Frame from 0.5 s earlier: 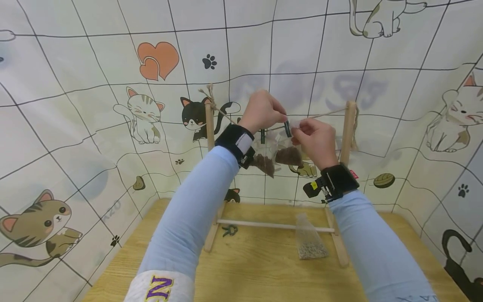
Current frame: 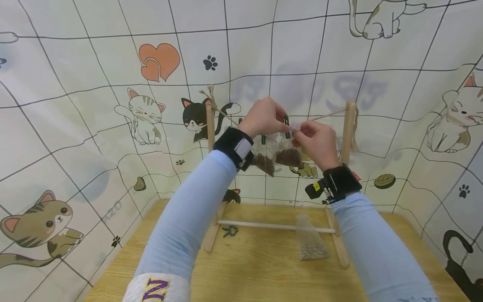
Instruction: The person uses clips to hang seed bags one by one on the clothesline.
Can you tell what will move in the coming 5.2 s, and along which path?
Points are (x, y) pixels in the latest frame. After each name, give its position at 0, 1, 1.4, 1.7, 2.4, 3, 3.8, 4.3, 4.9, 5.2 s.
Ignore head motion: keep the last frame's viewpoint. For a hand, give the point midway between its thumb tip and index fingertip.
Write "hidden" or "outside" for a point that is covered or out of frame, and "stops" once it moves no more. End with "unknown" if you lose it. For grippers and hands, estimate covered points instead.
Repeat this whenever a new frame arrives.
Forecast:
green plastic clip: (230, 231) (230, 231) (230, 231) (230, 231) (230, 231) (230, 231) (230, 228) (230, 233) (247, 229) (262, 239)
left hand: (291, 124) (246, 153) (238, 185) (239, 207) (240, 224) (230, 224) (229, 234) (228, 239) (242, 239) (255, 247)
right hand: (296, 131) (321, 159) (322, 193) (315, 213) (302, 228) (283, 233) (262, 236) (263, 236) (271, 233) (273, 238)

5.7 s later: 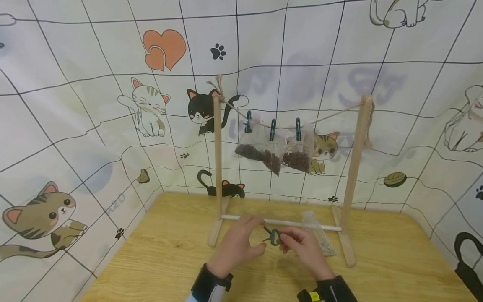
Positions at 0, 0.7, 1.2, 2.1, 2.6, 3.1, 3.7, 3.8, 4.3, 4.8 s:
green plastic clip: (272, 237) (270, 238) (266, 237) (265, 236) (267, 240) (294, 203) (327, 132) (332, 126) (332, 112) (332, 117)
bag of pale seeds: (318, 237) (318, 237) (313, 236) (313, 237) (317, 240) (332, 217) (343, 174) (346, 167) (346, 151) (339, 144)
left hand: (268, 237) (272, 237) (270, 238) (268, 237) (271, 241) (300, 205) (333, 129) (335, 119) (335, 101) (334, 105)
right hand: (282, 234) (284, 232) (318, 222) (318, 223) (321, 229) (335, 204) (351, 159) (352, 152) (355, 129) (353, 121)

